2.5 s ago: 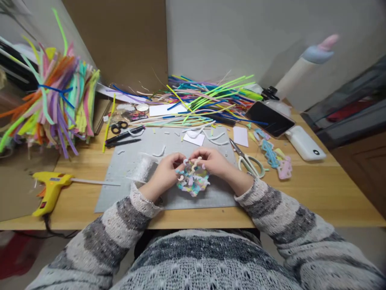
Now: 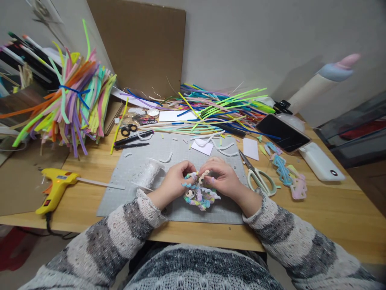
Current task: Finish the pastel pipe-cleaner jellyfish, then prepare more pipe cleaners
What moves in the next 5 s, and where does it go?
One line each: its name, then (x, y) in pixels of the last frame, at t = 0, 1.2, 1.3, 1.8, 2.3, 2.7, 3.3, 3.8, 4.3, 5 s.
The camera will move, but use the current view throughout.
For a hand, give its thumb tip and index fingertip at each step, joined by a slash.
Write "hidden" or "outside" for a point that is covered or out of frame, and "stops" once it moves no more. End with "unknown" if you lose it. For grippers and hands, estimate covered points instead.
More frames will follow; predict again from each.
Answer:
pastel pipe-cleaner jellyfish: (200, 192) (199, 191) (199, 191) (199, 191) (200, 191) (200, 191) (200, 190) (200, 185) (203, 177) (205, 179)
left hand: (197, 177)/(195, 175) (196, 178)/(194, 175) (195, 178)/(194, 176) (197, 179)/(195, 176) (196, 179)/(198, 172) (198, 179)/(198, 175) (190, 174)/(191, 170) (192, 172)/(191, 173) (191, 167)/(189, 164) (191, 171)/(189, 171)
right hand: (200, 177)/(200, 176) (200, 178)/(199, 179) (201, 177)/(200, 178) (201, 177)/(201, 177) (201, 176)/(200, 176) (199, 176)/(198, 174) (203, 168)/(199, 166) (210, 158)/(206, 160) (218, 160)/(195, 159) (217, 169)/(197, 160)

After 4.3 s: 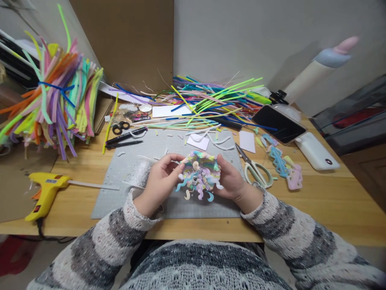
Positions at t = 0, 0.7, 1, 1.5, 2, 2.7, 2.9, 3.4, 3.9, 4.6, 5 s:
left hand: (186, 164)/(185, 161) (186, 169)/(184, 169) (185, 172)/(182, 174) (184, 174)/(187, 176) (183, 175)/(187, 178) (188, 176)/(191, 174) (186, 174)/(189, 173) (185, 173)/(184, 175) (184, 168)/(183, 169) (186, 172)/(185, 169) (183, 167)/(180, 165)
right hand: (214, 156)/(190, 155) (213, 165)/(193, 157) (212, 157)/(192, 159) (211, 153)/(191, 162) (209, 151)/(190, 161) (210, 152)/(190, 161) (209, 152)/(191, 162) (207, 158)/(191, 164) (210, 154)/(193, 160) (208, 165)/(196, 154) (207, 159)/(198, 153)

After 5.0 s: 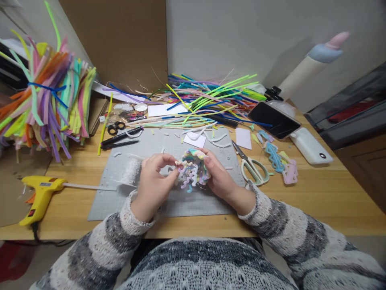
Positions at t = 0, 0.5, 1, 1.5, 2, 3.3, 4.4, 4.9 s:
pastel pipe-cleaner jellyfish: (194, 168) (196, 166) (199, 164) (205, 159) (233, 147) hidden hidden hidden
left hand: (179, 166)/(177, 164) (184, 168)/(185, 170) (181, 171)/(185, 175) (166, 170)/(167, 168) (160, 163)/(163, 159) unknown
right hand: (203, 157)/(195, 151) (205, 153)/(196, 150) (210, 150)/(198, 147) (225, 145)/(203, 143) (268, 165)/(225, 113) unknown

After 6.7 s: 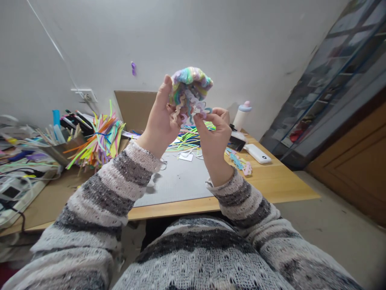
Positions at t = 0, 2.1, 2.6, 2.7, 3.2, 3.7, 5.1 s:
pastel pipe-cleaner jellyfish: (190, 91) (188, 93) (204, 84) (199, 88) (188, 90) (183, 96) (192, 98)
left hand: (169, 74)/(185, 81) (163, 80)/(185, 99) (178, 119)/(180, 113) (181, 122)/(181, 121) (182, 114)/(185, 111) (182, 109)/(179, 107) (156, 95)/(164, 99)
right hand: (196, 115)/(197, 118) (201, 121)/(170, 74) (243, 80)/(186, 66) (228, 96)/(182, 68) (192, 118)/(176, 70) (181, 123)/(170, 82) (203, 112)/(180, 83)

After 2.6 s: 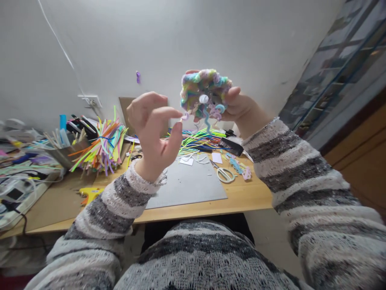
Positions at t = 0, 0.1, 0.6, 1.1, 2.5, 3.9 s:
pastel pipe-cleaner jellyfish: (205, 94) (201, 97) (190, 98) (186, 103) (194, 106) (188, 178)
left hand: (182, 124)/(183, 118) (184, 127)/(184, 126) (185, 119)/(188, 117) (185, 115)/(182, 113) (161, 103)/(168, 106) (188, 190)/(177, 166)
right hand: (238, 91)/(189, 78) (226, 104)/(185, 80) (194, 123)/(180, 81) (184, 127)/(174, 91) (204, 118)/(183, 92) (191, 168)/(182, 173)

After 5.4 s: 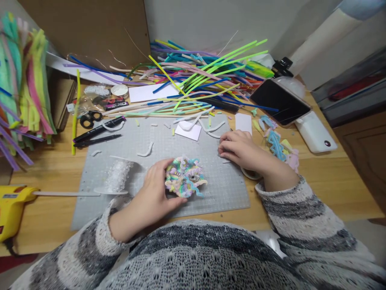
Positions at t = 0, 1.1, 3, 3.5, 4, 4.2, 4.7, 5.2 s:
yellow hot glue gun: (10, 206) (10, 206) (5, 199) (72, 204) (147, 210) (155, 202) (156, 203) hidden
piece of thin clear thread: hidden hidden (217, 156) (224, 158) (225, 184) (228, 182) (227, 172) (222, 197)
left hand: (184, 197)/(176, 161) (188, 200)/(173, 162) (32, 202)/(15, 206) unknown
right hand: (220, 153)/(221, 154) (250, 131)/(247, 148) (222, 149)/(224, 151) (230, 152)/(229, 152) (231, 186)/(230, 183) (239, 181)/(236, 171) (233, 174)/(228, 172) (225, 198)/(225, 197)

